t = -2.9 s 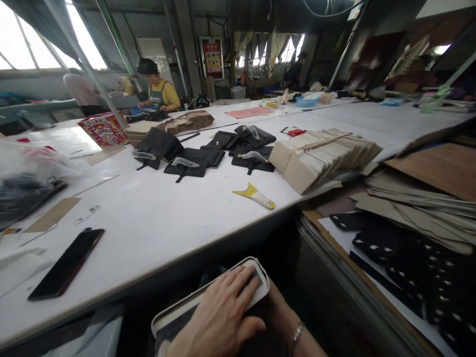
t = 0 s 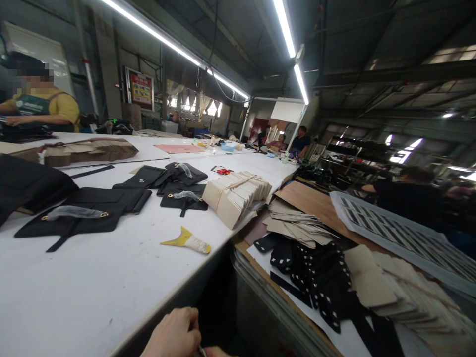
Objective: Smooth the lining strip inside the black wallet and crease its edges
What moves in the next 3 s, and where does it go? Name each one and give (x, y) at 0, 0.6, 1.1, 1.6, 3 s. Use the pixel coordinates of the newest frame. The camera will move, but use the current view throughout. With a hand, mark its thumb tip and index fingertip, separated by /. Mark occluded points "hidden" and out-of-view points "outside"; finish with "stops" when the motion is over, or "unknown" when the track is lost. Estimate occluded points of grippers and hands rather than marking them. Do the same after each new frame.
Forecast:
black wallet with white-edged lining strip: (201, 351) outside outside outside outside
left hand: (186, 336)/(195, 341) outside outside outside outside

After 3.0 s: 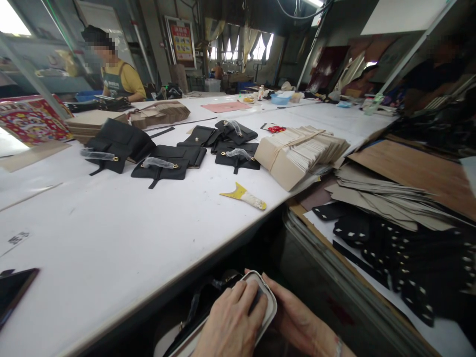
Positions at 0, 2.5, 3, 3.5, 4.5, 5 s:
black wallet with white-edged lining strip: (216, 322) (217, 343) outside (218, 338) (220, 340) (218, 344)
right hand: (262, 273)/(244, 280) (251, 292)/(241, 278) (254, 291)/(243, 283) (216, 279)/(227, 284) unknown

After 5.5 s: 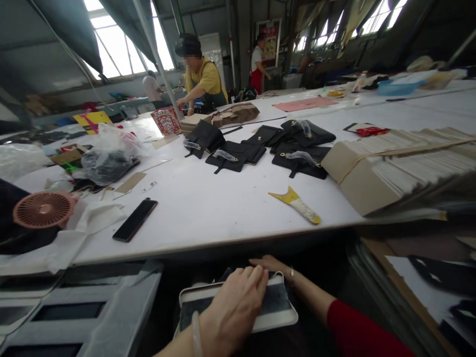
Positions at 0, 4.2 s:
black wallet with white-edged lining strip: (238, 307) (216, 321)
left hand: (258, 298)/(268, 274) (213, 260)/(216, 279)

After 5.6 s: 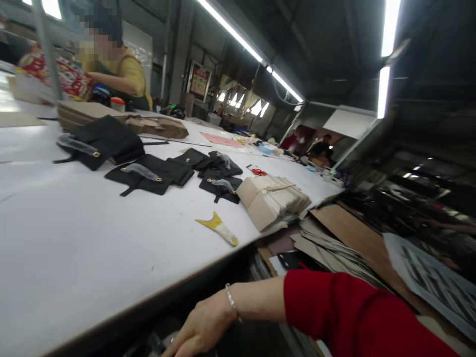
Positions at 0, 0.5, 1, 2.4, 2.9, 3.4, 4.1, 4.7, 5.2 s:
black wallet with white-edged lining strip: (160, 345) outside outside outside outside outside outside outside outside
right hand: outside outside (207, 283)/(196, 292) unknown

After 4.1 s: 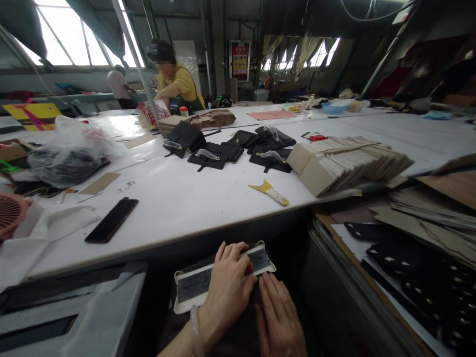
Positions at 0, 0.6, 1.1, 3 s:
left hand: (248, 277)/(253, 275) (231, 283)/(237, 291) (220, 288)/(225, 296) unknown
right hand: (260, 306)/(260, 282) (247, 311)/(248, 286) (238, 317)/(233, 290) (191, 341)/(185, 313)

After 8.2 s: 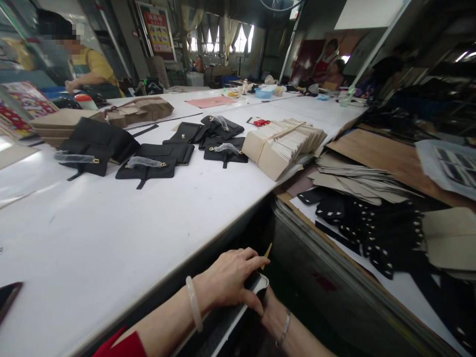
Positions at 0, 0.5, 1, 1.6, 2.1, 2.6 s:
black wallet with white-edged lining strip: (223, 322) (225, 304) (225, 304) (228, 299) (231, 297) (231, 296)
yellow scraper tool with taped handle: hidden hidden hidden (285, 291) (280, 285) (276, 284)
left hand: (269, 318)/(272, 264) (277, 249)/(274, 281) (256, 292)/(269, 279) (260, 288)/(270, 271) (260, 285)/(273, 264) (261, 282)/(273, 261)

